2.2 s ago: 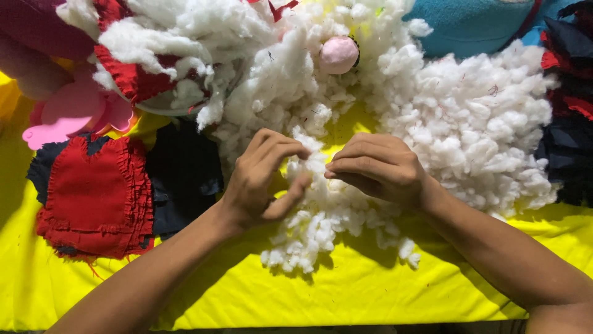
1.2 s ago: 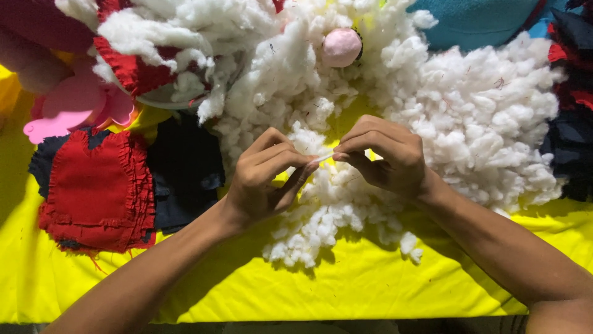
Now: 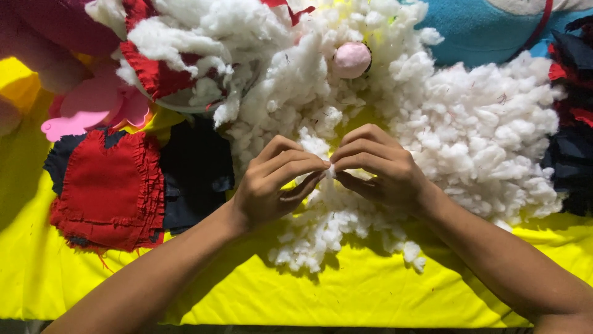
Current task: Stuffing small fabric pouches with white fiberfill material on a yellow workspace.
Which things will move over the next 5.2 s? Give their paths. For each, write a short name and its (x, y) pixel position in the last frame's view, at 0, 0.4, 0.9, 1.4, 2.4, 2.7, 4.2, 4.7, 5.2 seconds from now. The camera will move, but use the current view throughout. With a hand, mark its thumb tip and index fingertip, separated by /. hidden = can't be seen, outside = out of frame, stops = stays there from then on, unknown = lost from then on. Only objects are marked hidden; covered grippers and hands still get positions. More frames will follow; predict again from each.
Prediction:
small white fiberfill tuft: (331, 171) (329, 170) (323, 171) (325, 179) (335, 180) (339, 173) (331, 163) (382, 137) (332, 153)
left hand: (324, 167)/(332, 168) (323, 170)/(327, 160) (318, 176)/(309, 167) (322, 181)/(308, 173) (322, 180)/(312, 175) (322, 180)/(315, 173) (317, 165)/(325, 167) (325, 183)/(325, 174) (139, 138)/(111, 162)
right hand: (330, 166)/(329, 170) (335, 166)/(333, 162) (332, 167)/(323, 161) (329, 175)/(322, 177) (331, 176)/(327, 178) (336, 169)/(329, 169) (334, 154)/(337, 159) (393, 137)/(401, 131) (349, 150)/(334, 153)

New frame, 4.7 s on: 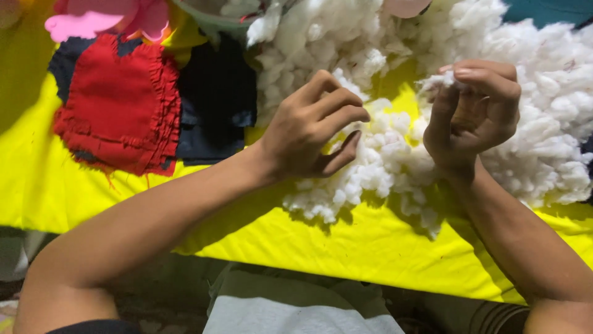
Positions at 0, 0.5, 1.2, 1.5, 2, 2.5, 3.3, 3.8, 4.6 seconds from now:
small white fiberfill tuft: (437, 83) (366, 103) (370, 108) (371, 108) (371, 107) (373, 106) (374, 107) (375, 106) hidden
red frayed fabric pouch: (113, 93) (113, 93) (113, 93) (113, 93) (113, 93) (113, 93) (112, 99) (87, 62) (374, 75)
left hand: (362, 129)/(363, 118) (164, 40)/(131, 60) (139, 69)/(136, 51) (142, 63)/(140, 50) (132, 46)/(125, 23) (112, 57)/(118, 36) (136, 59)/(134, 53) (25, 52)/(29, 57) (343, 77)/(358, 64)
right hand: (452, 83)/(463, 77) (385, 103)/(369, 103) (382, 109)/(369, 102) (382, 109)/(369, 102) (378, 111)/(368, 99) (381, 109)/(370, 101) (377, 112)/(369, 99) (380, 100)/(367, 96) (384, 99)/(381, 100)

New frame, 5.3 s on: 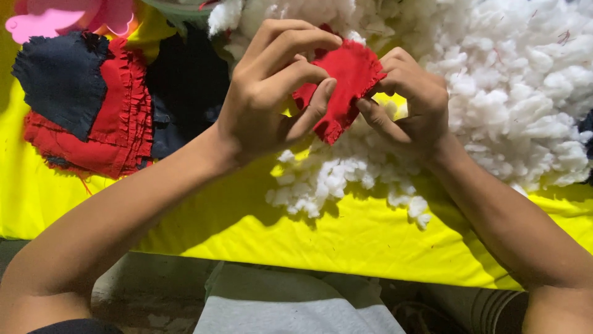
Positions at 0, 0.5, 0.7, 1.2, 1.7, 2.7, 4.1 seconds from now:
small white fiberfill tuft: hidden hidden hidden hidden hidden (415, 82) (339, 109)
red frayed fabric pouch: (341, 83) (334, 71) (330, 69) (317, 72) (313, 125) (314, 128) (319, 125)
left hand: (333, 77)/(320, 82) (334, 100)/(332, 101) (338, 110)/(336, 107) (313, 88)/(317, 79) (315, 104)/(317, 95) (317, 110)/(325, 102) (316, 117)/(325, 114)
right hand: (357, 99)/(371, 94) (353, 97)/(358, 95) (348, 104)/(353, 98) (345, 108)/(356, 87) (329, 126)/(350, 106) (428, 88)/(424, 88) (339, 113)/(337, 114)

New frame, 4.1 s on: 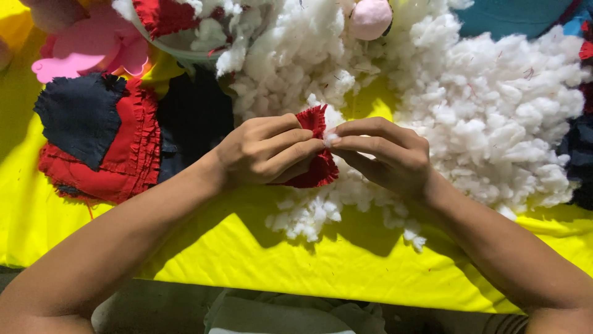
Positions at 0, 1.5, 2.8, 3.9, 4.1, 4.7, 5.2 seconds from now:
red frayed fabric pouch: (313, 153) (316, 160) (315, 158) (334, 141) (333, 142) (337, 144) (341, 143)
left hand: (310, 146)/(319, 143) (319, 156)/(327, 158) (316, 152)/(326, 151) (320, 149)/(317, 115) (324, 149)/(319, 117) (316, 132)/(323, 130) (319, 135)/(326, 129)
right hand: (332, 142)/(329, 143) (332, 172)/(324, 167) (336, 162)/(330, 162) (328, 164)/(336, 147) (336, 157)/(330, 144) (321, 161)/(331, 158) (314, 160)/(331, 154)

